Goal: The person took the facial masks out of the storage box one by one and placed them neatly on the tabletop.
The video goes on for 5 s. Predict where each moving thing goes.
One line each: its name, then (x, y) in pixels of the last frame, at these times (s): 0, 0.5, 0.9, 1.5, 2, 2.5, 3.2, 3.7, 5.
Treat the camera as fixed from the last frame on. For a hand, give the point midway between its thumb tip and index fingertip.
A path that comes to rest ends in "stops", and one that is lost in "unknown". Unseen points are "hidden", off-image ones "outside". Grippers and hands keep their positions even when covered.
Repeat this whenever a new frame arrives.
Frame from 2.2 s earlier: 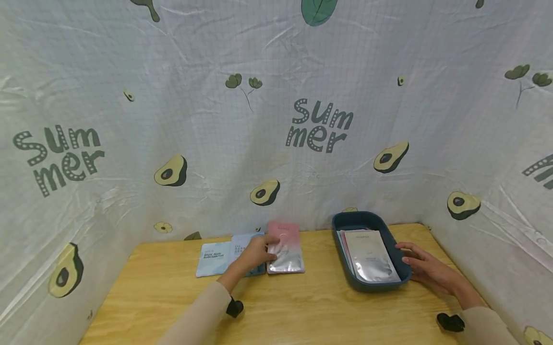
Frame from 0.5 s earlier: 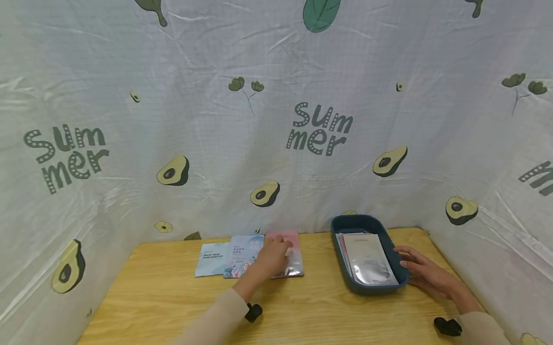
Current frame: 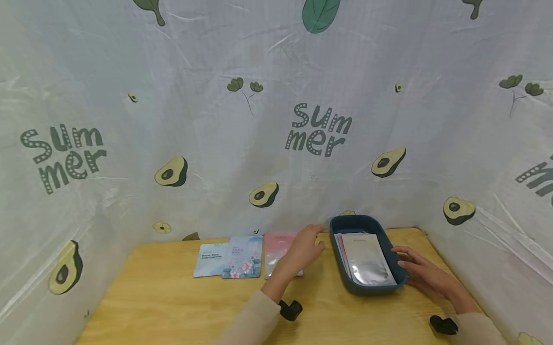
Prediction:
cream and silver mask packet: (367, 259) (367, 259) (367, 259) (371, 258) (373, 258) (376, 251) (371, 240) (363, 231) (319, 226)
left hand: (323, 237) (351, 246) (361, 241) (365, 239) (368, 240) (373, 240) (357, 235) (347, 225) (304, 221)

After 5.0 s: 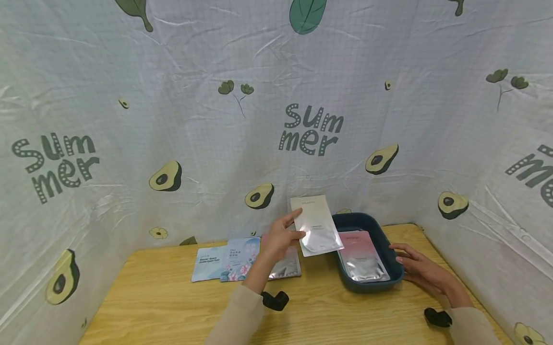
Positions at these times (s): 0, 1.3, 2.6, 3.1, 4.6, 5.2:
cream and silver mask packet: (316, 225) (280, 245) (310, 249) (319, 251) stops
left hand: (300, 221) (264, 240) (296, 244) (305, 245) (308, 235) (340, 232)

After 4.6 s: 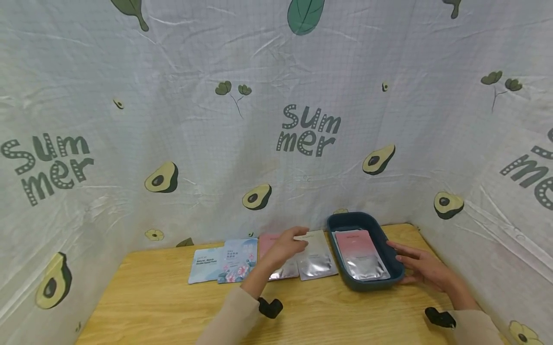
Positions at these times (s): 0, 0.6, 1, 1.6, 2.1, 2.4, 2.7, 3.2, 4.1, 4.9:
pink and silver mask packet: (361, 255) (361, 255) (361, 255) (365, 256) (367, 255) (369, 254) (368, 255) (369, 255) (372, 251) (367, 241)
left hand: (306, 236) (338, 233) (351, 230) (362, 230) (366, 231) (367, 228) (365, 228) (365, 231) (362, 246) (360, 232)

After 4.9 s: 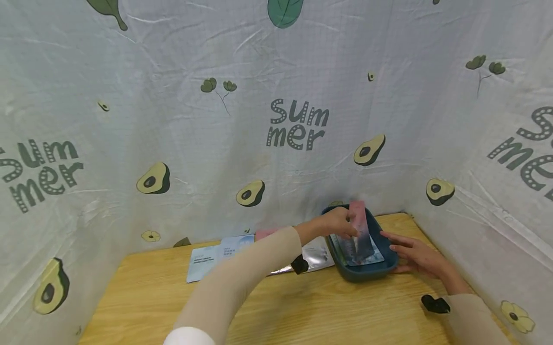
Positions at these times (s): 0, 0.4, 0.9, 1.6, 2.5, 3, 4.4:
pink and silver mask packet: (360, 232) (347, 218) (361, 236) (361, 233) (332, 222) (306, 243) (235, 273)
left hand: (353, 223) (345, 211) (357, 233) (356, 231) (326, 222) (300, 243) (230, 275)

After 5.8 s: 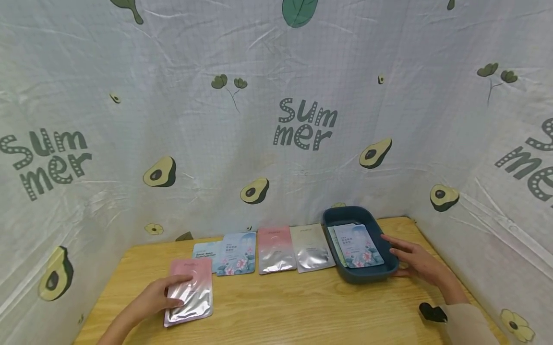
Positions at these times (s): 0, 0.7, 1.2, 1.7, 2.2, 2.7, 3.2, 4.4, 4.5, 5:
left hand: (186, 292) (187, 288) (185, 288) (184, 287) (212, 266) (258, 250) (287, 240) (346, 218) (350, 217) (354, 221)

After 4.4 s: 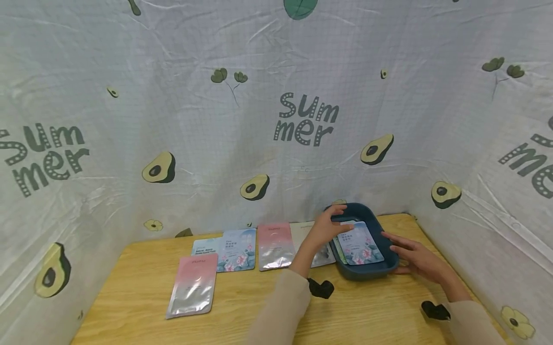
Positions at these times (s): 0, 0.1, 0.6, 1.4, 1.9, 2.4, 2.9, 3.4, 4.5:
blue floral mask packet: (359, 242) (359, 242) (360, 243) (366, 239) (364, 229) (351, 227) (347, 225) (343, 226) (320, 222)
left hand: (347, 215) (350, 214) (355, 219) (359, 234) (354, 225) (340, 223) (335, 222) (331, 223) (308, 221)

